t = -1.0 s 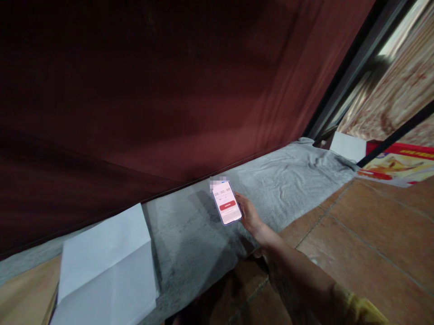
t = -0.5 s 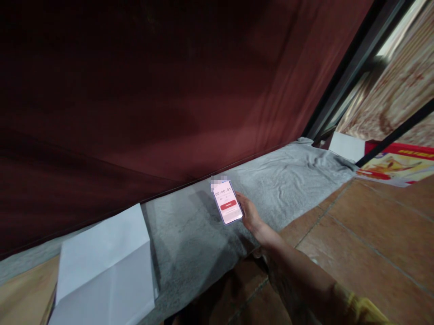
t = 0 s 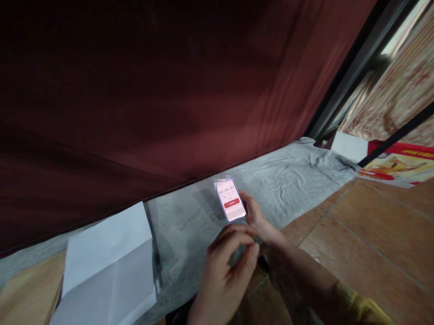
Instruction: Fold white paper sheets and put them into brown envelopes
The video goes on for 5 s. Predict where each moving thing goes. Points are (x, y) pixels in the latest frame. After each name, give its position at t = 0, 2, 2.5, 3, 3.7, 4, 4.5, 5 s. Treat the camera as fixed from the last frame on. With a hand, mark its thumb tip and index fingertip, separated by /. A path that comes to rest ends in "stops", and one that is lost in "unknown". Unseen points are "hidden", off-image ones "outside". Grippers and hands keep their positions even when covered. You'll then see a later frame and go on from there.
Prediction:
smartphone in purple case: (231, 200) (282, 182) stops
white paper sheet: (110, 266) (110, 266) hidden hidden (154, 238) (206, 226) (209, 226) (211, 225)
right hand: (237, 195)/(233, 193) (288, 174)/(287, 177) unknown

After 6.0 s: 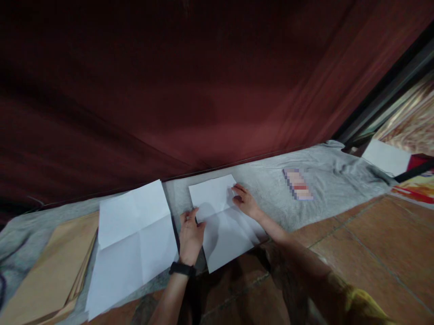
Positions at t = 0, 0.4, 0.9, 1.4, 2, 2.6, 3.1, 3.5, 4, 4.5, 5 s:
white paper sheet: (222, 215) (223, 216) (225, 215) (223, 211) (217, 201) (216, 194) (216, 195) (215, 195) (217, 197) stops
left hand: (202, 223)/(198, 210) (197, 224)/(199, 210) (193, 240)/(209, 222) (195, 235)/(206, 221) (198, 220)/(199, 226) (196, 213)/(197, 218) (196, 213)/(197, 216) (200, 218)/(197, 217) (199, 219)/(197, 217) (198, 219)/(192, 211) (200, 218)/(197, 205)
right hand: (235, 199)/(230, 190) (243, 205)/(235, 195) (258, 220)/(246, 207) (253, 209)/(242, 207) (246, 200)/(243, 202) (243, 195)/(241, 199) (243, 196)/(240, 196) (243, 197)/(244, 201) (244, 199)/(241, 196) (243, 200)/(240, 189) (242, 201)/(238, 195)

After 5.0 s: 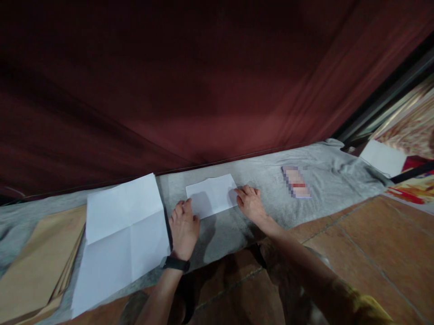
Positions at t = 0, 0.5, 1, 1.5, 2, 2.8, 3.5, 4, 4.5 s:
white paper sheet: (212, 196) (212, 196) (212, 196) (211, 195) (214, 193) (218, 208) (216, 209) (214, 210) (212, 198)
left hand: (195, 215)/(191, 201) (232, 218)/(227, 202) (226, 220)/(220, 204) (200, 222)/(203, 209) (202, 216)/(206, 210) (206, 211)/(205, 205) (203, 218)/(203, 210) (199, 216)/(198, 204) (195, 219)/(197, 211)
right hand: (239, 197)/(234, 191) (237, 200)/(230, 191) (223, 212)/(219, 199) (226, 211)/(222, 198) (221, 208)/(213, 198) (230, 205)/(229, 202) (230, 210)/(228, 204) (233, 215)/(224, 210) (230, 206)/(227, 207)

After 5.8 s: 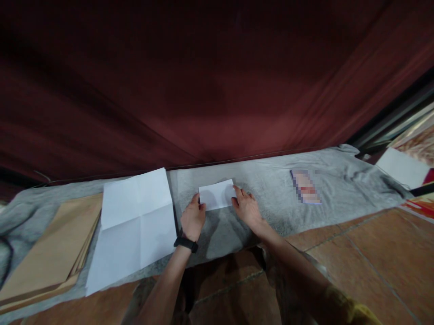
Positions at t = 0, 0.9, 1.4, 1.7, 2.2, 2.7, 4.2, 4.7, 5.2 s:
white paper sheet: (217, 195) (217, 195) (216, 195) (216, 194) (216, 189) hidden (224, 200) (223, 200) (232, 191)
brown envelope: (55, 243) (55, 243) (55, 243) (55, 243) (55, 243) (55, 243) (55, 243) (55, 249) outside
left hand: (204, 205)/(201, 196) (230, 218)/(224, 201) (216, 215)/(217, 204) (218, 209)/(221, 199) (209, 192)/(214, 195) (208, 197)/(208, 195) unknown
right hand: (234, 198)/(233, 187) (227, 205)/(226, 193) (231, 199)/(230, 189) (232, 195)/(229, 189) (242, 179)/(233, 180) unknown

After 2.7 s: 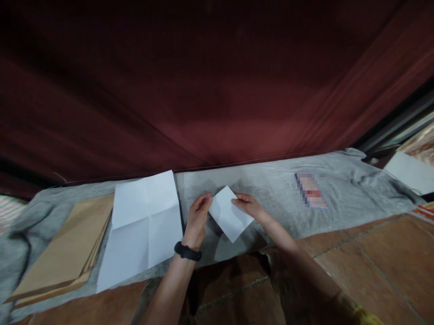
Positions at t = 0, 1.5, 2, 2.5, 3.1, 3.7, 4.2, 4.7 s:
white paper sheet: hidden (229, 202) (228, 202) (238, 194) (256, 186) (243, 199) (244, 206) (259, 211)
brown envelope: (68, 243) (68, 243) (71, 245) (1, 223) (221, 192) (215, 191) stops

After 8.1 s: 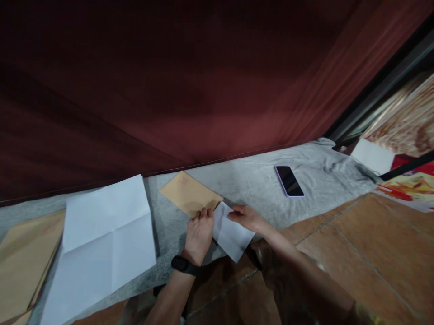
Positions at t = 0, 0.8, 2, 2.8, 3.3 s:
white paper sheet: (232, 231) (230, 229) hidden (226, 233) (214, 229)
brown envelope: (190, 195) (191, 196) (194, 194) (177, 197) (168, 197)
left hand: (206, 219)/(211, 218) (209, 219)/(211, 216) (174, 204)/(195, 201) (162, 208)/(192, 187) (156, 204)/(181, 188)

